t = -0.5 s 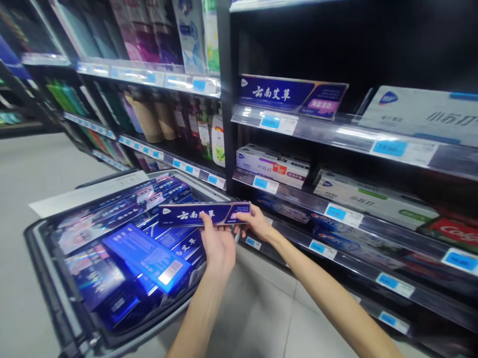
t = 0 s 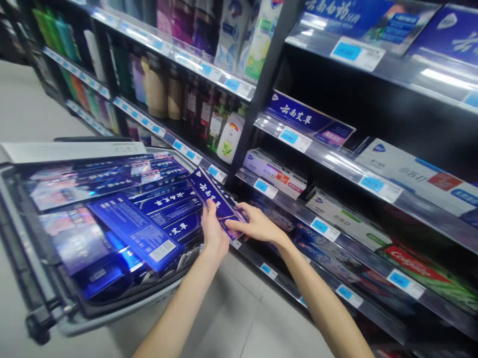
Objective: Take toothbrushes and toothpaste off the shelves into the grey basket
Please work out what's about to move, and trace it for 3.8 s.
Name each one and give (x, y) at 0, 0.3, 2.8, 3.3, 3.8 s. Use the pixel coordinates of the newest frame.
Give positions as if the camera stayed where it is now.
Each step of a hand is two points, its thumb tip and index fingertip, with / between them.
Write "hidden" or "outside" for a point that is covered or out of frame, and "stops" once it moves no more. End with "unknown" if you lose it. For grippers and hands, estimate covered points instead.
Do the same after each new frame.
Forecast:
long purple toothpaste box: (136, 232) (136, 232) (136, 232) (129, 229) (224, 215)
left hand: (210, 198)/(216, 196) (211, 199)/(219, 200) (218, 204)/(230, 205) (220, 207)/(222, 204) unknown
right hand: (225, 225)/(229, 213) (235, 219)/(236, 200) (276, 133)/(277, 129) (144, 255)/(161, 228) (253, 222)/(247, 230)

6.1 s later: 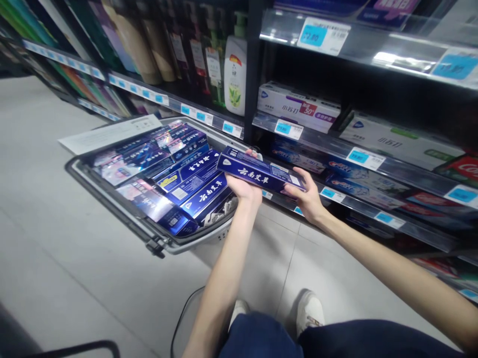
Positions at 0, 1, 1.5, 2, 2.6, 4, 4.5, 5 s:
long purple toothpaste box: (261, 172) (268, 177) (265, 177) (263, 175) (279, 117) hidden hidden hidden
left hand: (223, 162)/(240, 146) (229, 156)/(238, 152) (222, 162)/(231, 156) (226, 157)/(232, 155) (225, 161)/(231, 148) (235, 159)/(246, 146) stops
right hand: (286, 186)/(291, 171) (293, 173)/(288, 183) (293, 190)/(287, 171) (288, 192)/(288, 177) (344, 121)/(326, 93) outside outside outside

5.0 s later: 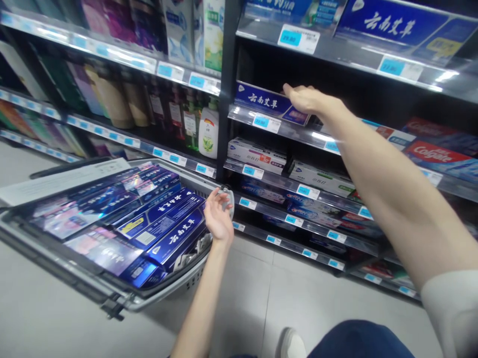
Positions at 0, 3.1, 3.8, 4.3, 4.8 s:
shiny dark blue toothpaste box: (101, 249) (203, 202) (238, 204) (227, 198) (215, 202)
right hand: (285, 83)/(298, 108) (229, 196)/(217, 209) (254, 191)/(251, 200) (239, 209)/(240, 193) (239, 210)/(240, 201)

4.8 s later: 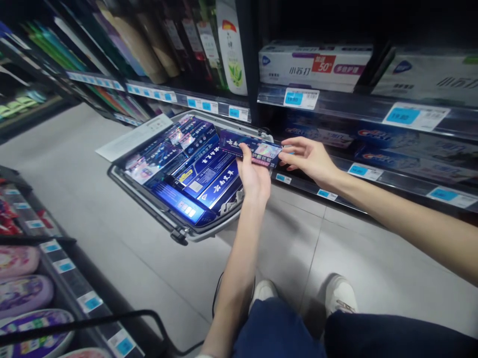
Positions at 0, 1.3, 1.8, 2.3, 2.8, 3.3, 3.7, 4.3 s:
shiny dark blue toothpaste box: (252, 150) (255, 149) (257, 149) (256, 143) (262, 142) (261, 141) (261, 142) (258, 149)
left hand: (236, 137)/(247, 129) (241, 144)/(254, 128) (262, 156)/(252, 131) (253, 137)/(242, 129) (245, 137)/(235, 130) (244, 137)/(235, 130) (244, 137)/(235, 130) (235, 139)/(243, 127)
right hand: (279, 155)/(282, 145) (282, 152)/(288, 147) (283, 152)/(287, 147) (277, 163)/(278, 148) (287, 143)/(286, 157) (287, 143)/(285, 157) (286, 144)/(284, 158) (286, 154)/(285, 146)

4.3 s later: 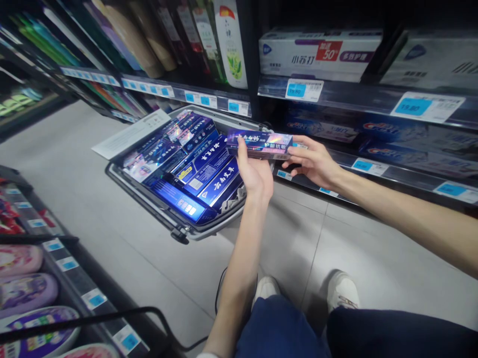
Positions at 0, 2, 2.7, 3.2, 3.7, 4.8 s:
shiny dark blue toothpaste box: (259, 144) (259, 155) hidden hidden hidden hidden
left hand: (235, 133)/(244, 121) (223, 161)/(225, 152) unknown
right hand: (289, 149)/(287, 140) (274, 169)/(280, 165) unknown

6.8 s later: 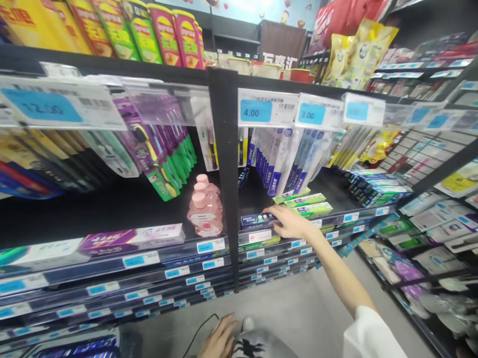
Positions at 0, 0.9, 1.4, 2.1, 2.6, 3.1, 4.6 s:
stack of green toothpaste boxes: (306, 205) (297, 207) (295, 208) (303, 207) (307, 205) (293, 203) hidden
right hand: (275, 223)/(262, 213) (301, 201)/(293, 198) (307, 202)/(299, 198) (318, 203)/(308, 199) (322, 207)/(314, 205) (252, 294)/(251, 296) outside

